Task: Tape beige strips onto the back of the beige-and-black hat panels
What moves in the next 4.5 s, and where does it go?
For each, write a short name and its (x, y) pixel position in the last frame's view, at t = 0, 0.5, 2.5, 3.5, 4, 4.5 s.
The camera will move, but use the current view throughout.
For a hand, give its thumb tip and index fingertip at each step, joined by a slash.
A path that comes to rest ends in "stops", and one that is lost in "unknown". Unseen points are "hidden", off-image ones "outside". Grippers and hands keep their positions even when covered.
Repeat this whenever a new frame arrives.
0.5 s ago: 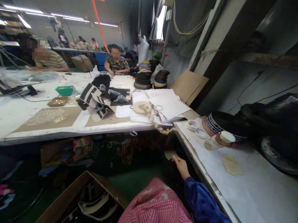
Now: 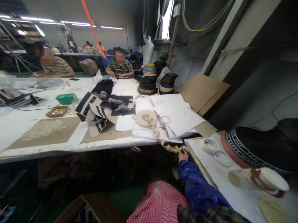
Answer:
beige tape strip: (167, 143) (165, 122) (124, 131) (137, 112) (116, 103) (92, 91)
beige-and-black striped panel: (99, 121) (99, 121) (99, 121) (99, 121) (99, 113) (102, 119)

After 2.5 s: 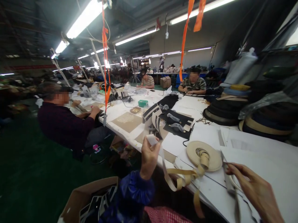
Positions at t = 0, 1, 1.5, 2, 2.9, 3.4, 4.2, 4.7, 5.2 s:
beige tape strip: (169, 173) (194, 153) (174, 130) (158, 112) (141, 117) (141, 116) (135, 115) (148, 126) (153, 125)
beige-and-black striped panel: (158, 124) (158, 124) (156, 123) (156, 130) (159, 129) (160, 127) (157, 127) (144, 119) (149, 135)
left hand: (160, 143)/(156, 140) (177, 146)/(170, 133) (158, 127)/(157, 127) (141, 115)/(143, 117) (136, 112)/(138, 113) (142, 115)/(142, 114) (139, 117)/(139, 115) (130, 111)/(127, 112) (136, 120)/(135, 110)

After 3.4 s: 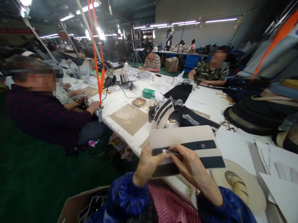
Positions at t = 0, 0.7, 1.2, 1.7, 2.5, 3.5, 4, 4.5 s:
beige tape strip: (169, 152) (158, 152) (183, 178) (195, 179) (167, 151) (168, 158) (166, 149) (175, 152)
beige-and-black striped panel: (186, 150) (173, 148) (155, 129) (167, 157) (178, 150) (176, 148) (170, 146) (176, 147)
left hand: (171, 152)/(166, 142) (161, 148)/(160, 142) (141, 132)/(134, 127) (155, 157)/(151, 129) (159, 141)/(161, 138) (162, 153)/(164, 139) (160, 145)/(160, 138) (158, 145)/(159, 139)
right hand: (170, 153)/(168, 155) (162, 153)/(160, 153) (174, 144)/(170, 149) (176, 151)/(181, 156) (168, 149)/(166, 143) (172, 152)/(176, 137) (168, 148)/(170, 147) (167, 148)/(171, 148)

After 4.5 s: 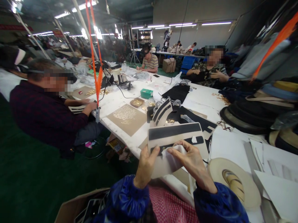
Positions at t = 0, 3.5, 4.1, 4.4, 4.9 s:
beige tape strip: (176, 152) (193, 181) (211, 214) (207, 216) (209, 206)
beige-and-black striped panel: (162, 113) hidden (187, 148) (191, 149) (154, 129)
right hand: (168, 148)/(172, 148) (170, 149)/(169, 151) (179, 164)/(176, 168) (181, 164)/(175, 164) (196, 164)/(193, 166)

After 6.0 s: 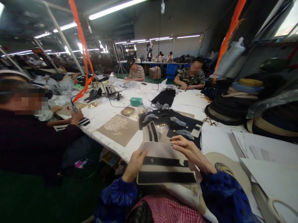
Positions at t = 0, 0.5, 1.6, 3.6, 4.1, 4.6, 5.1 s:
beige tape strip: (199, 186) (186, 183) (183, 187) (165, 162) (174, 167) (191, 178) (168, 169)
beige-and-black striped panel: (167, 165) (169, 151) (172, 151) hidden hidden hidden hidden
beige-and-black striped panel: (151, 132) (151, 132) (151, 132) (150, 137) (148, 148) (159, 175) (147, 149)
left hand: (149, 148)/(152, 151) (145, 145)/(148, 139) (160, 155)/(156, 148) unknown
right hand: (171, 146)/(167, 146) (161, 162)/(154, 152) (161, 164)/(155, 155) (155, 145)/(156, 148) (156, 153)/(158, 154) (175, 162)/(177, 164) (155, 147)/(154, 149)

